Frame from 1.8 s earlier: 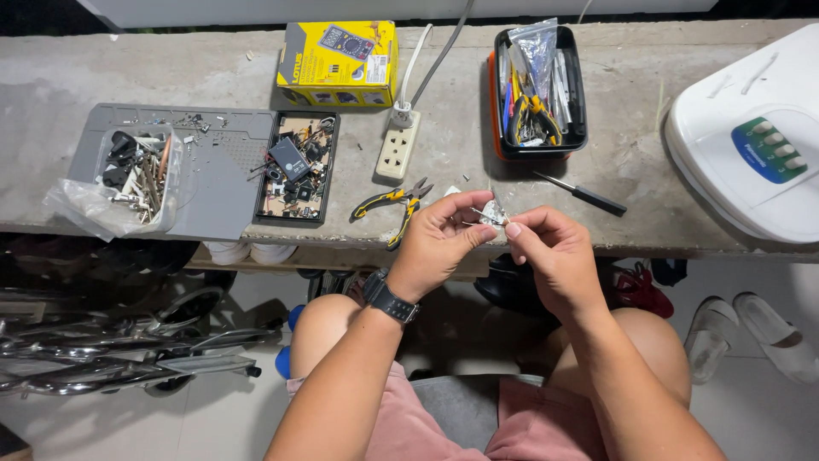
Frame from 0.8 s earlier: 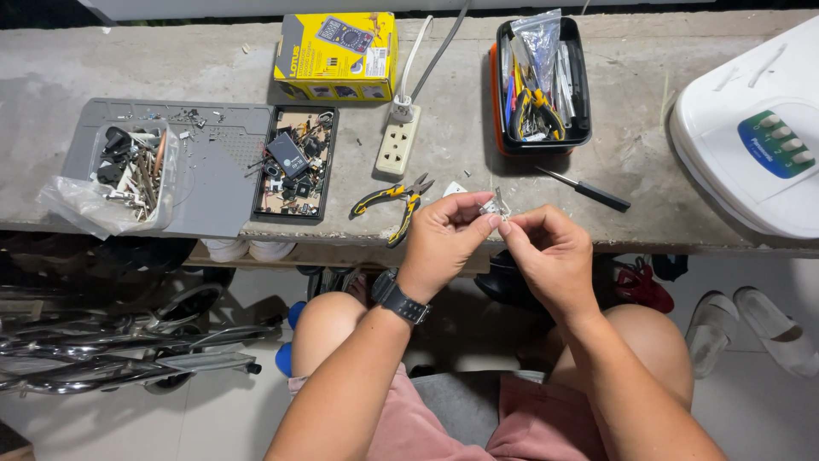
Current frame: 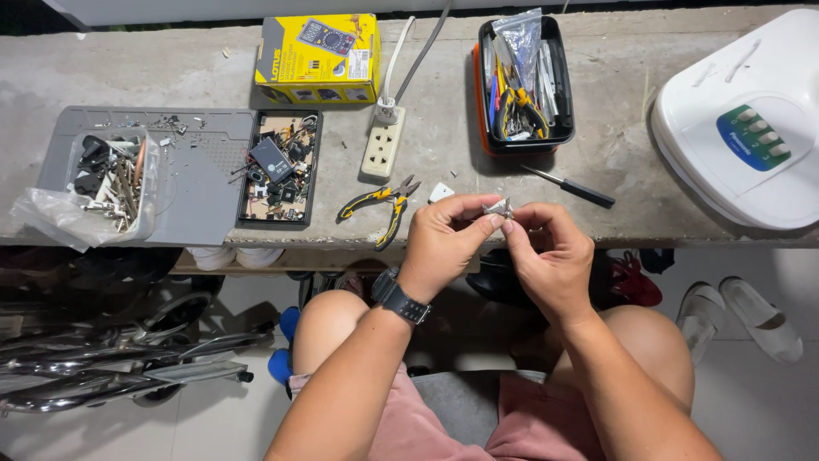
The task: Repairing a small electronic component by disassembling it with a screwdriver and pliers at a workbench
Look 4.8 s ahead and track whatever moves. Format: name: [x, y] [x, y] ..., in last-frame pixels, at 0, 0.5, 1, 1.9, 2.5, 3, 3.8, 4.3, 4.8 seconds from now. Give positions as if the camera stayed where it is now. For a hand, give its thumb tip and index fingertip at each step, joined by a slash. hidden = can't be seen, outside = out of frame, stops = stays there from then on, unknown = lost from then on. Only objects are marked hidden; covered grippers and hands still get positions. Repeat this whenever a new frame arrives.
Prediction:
white two-pin plug with cord: [498, 207] [499, 207] [497, 211] [493, 212] [496, 212] [497, 224] [472, 196] [481, 202] [484, 201]
left hand: [500, 218]/[496, 197] [500, 214]/[497, 196] [498, 220]/[495, 201] [491, 222]/[491, 202] [502, 217]/[501, 201] [504, 226]/[510, 214] [471, 188]/[467, 180] [483, 191]/[478, 183] [486, 193]/[480, 186]
right hand: [505, 220]/[515, 212] [510, 217]/[514, 212] [510, 218]/[513, 207] [507, 221]/[506, 215] [502, 220]/[507, 211] [510, 218]/[512, 207] [492, 227]/[500, 206] [492, 216]/[487, 224] [488, 209]/[485, 218]

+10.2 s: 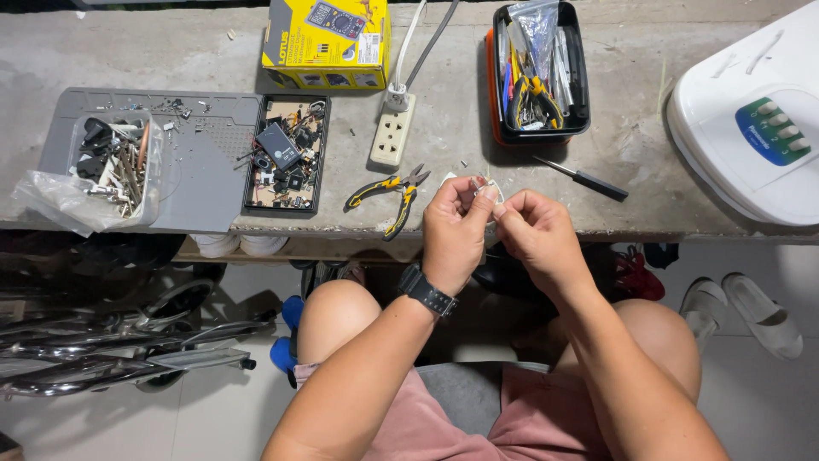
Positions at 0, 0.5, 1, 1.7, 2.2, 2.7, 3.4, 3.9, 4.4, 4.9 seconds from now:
white two-pin plug with cord: [491, 195] [488, 197] [483, 195] [487, 193] [489, 198] [483, 201] [482, 198] [478, 203] [460, 201] [459, 205]
left hand: [490, 186]/[483, 181] [486, 183]/[480, 182] [478, 183]/[474, 184] [485, 179]/[480, 176] [490, 186]/[486, 181] [483, 193]/[478, 186] [478, 188]/[475, 182] [476, 198]/[476, 190] [455, 192]/[455, 188] [455, 200]/[453, 194]
right hand: [495, 209]/[496, 217] [494, 208]/[502, 196] [491, 206]/[494, 197] [500, 213]/[509, 200] [498, 217]/[507, 201] [488, 214]/[494, 200] [485, 206]/[489, 197] [485, 214]/[481, 216] [469, 208]/[464, 210] [464, 217]/[458, 214]

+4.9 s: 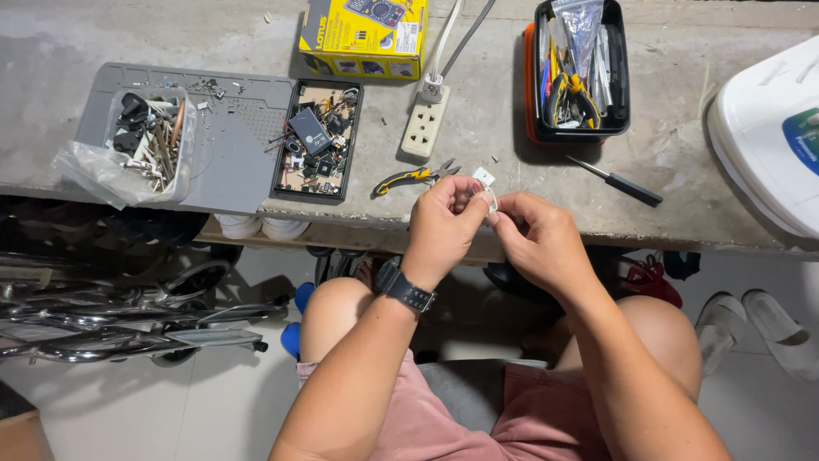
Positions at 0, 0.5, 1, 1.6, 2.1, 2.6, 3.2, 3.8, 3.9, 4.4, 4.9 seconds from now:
white plastic plug cover: [484, 177] [484, 177] [491, 186] [522, 194] [502, 206] [500, 214] [501, 210] [497, 207] stops
left hand: [485, 196]/[483, 190] [475, 195]/[476, 190] [477, 197]/[476, 191] [480, 194]/[478, 187] [484, 192]/[481, 185] [488, 195]/[487, 178] stops
right hand: [494, 213]/[488, 210] [512, 191]/[503, 178] [492, 198]/[486, 179] [527, 197]/[528, 177] [501, 215]/[503, 187] [496, 223]/[498, 200] [502, 213]/[504, 192] [497, 209]/[497, 187] [496, 210]/[497, 184] [501, 208]/[501, 191] [503, 209]/[496, 194]

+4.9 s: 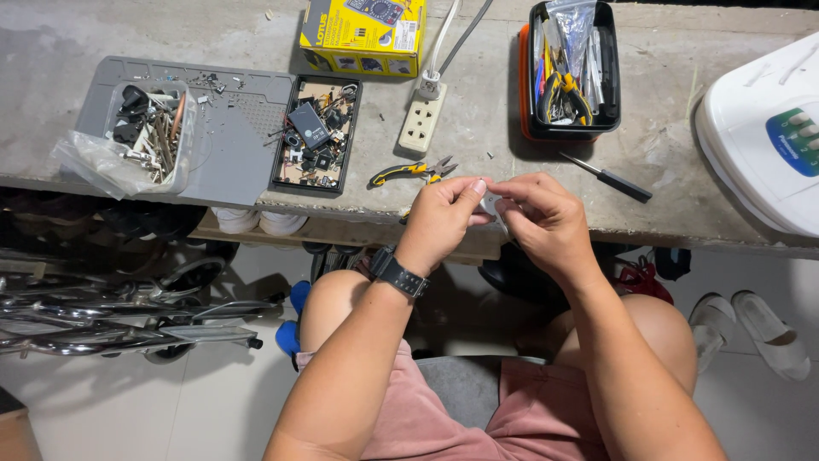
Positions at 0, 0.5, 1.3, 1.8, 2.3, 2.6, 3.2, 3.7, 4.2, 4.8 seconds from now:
white two-pin plug with cord: [489, 200] [488, 195] [477, 181] [492, 188] [491, 189] [492, 186] [520, 208] [523, 197] [531, 199] [493, 169]
white plastic plug cover: [490, 204] [492, 199] [482, 178] [497, 186] [496, 186] [498, 183] [527, 207] [529, 197] [536, 197] [497, 165]
left hand: [481, 182]/[490, 177] [500, 206]/[494, 177] [476, 176]/[479, 169] [482, 183]/[490, 180] [485, 186]/[493, 179] [493, 184]/[494, 169] [530, 219]/[525, 192] [531, 207]/[528, 184] [536, 210]/[532, 184] [484, 161]/[496, 171]
right hand: [499, 205]/[493, 189] [500, 202]/[500, 182] [491, 212]/[494, 198] [516, 208]/[510, 196] [516, 210]/[510, 200] [514, 209]/[513, 193] [532, 216]/[532, 208] [529, 207]/[525, 197] [533, 204]/[528, 202] [516, 215]/[514, 223]

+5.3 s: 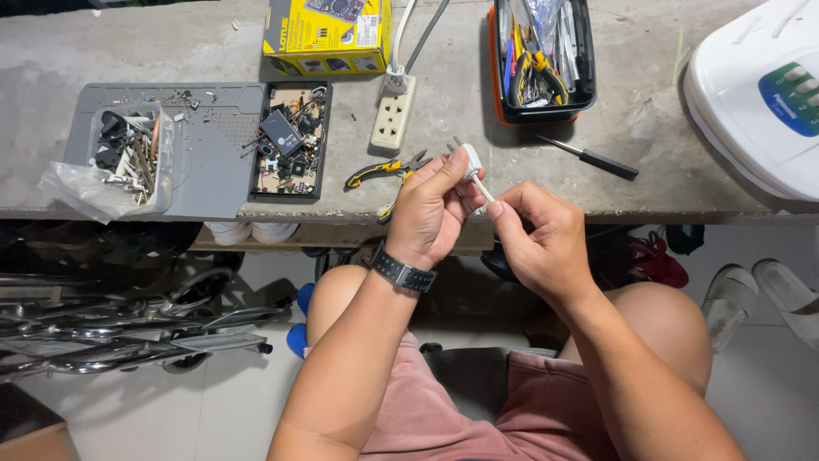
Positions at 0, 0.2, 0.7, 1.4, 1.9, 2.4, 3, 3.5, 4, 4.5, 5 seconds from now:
white two-pin plug with cord: [470, 161] [468, 159] [459, 158] [463, 159] [461, 160] [488, 179] [497, 182] [460, 183] [500, 163] [493, 164] [447, 162]
white plastic plug cover: [473, 158] [472, 155] [462, 154] [467, 156] [465, 157] [488, 180] [497, 185] [461, 186] [499, 165] [495, 170] [448, 164]
left hand: [460, 151]/[472, 162] [462, 147]/[471, 158] [451, 146]/[461, 157] [460, 149]/[464, 159] [458, 149]/[463, 159] [497, 185]/[490, 165] [503, 196]/[495, 168] [466, 193]/[460, 171] [494, 189]/[496, 169] [497, 184]/[485, 164] [442, 168]/[447, 155]
right hand: [497, 201]/[495, 215] [496, 202]/[494, 216] [488, 203]/[488, 215] [492, 200]/[487, 213] [489, 201]/[487, 215] [508, 184]/[500, 173] [505, 183]/[502, 178] [471, 186]/[467, 171] [516, 165]/[519, 159] [522, 168]/[505, 197] [503, 158]/[500, 145]

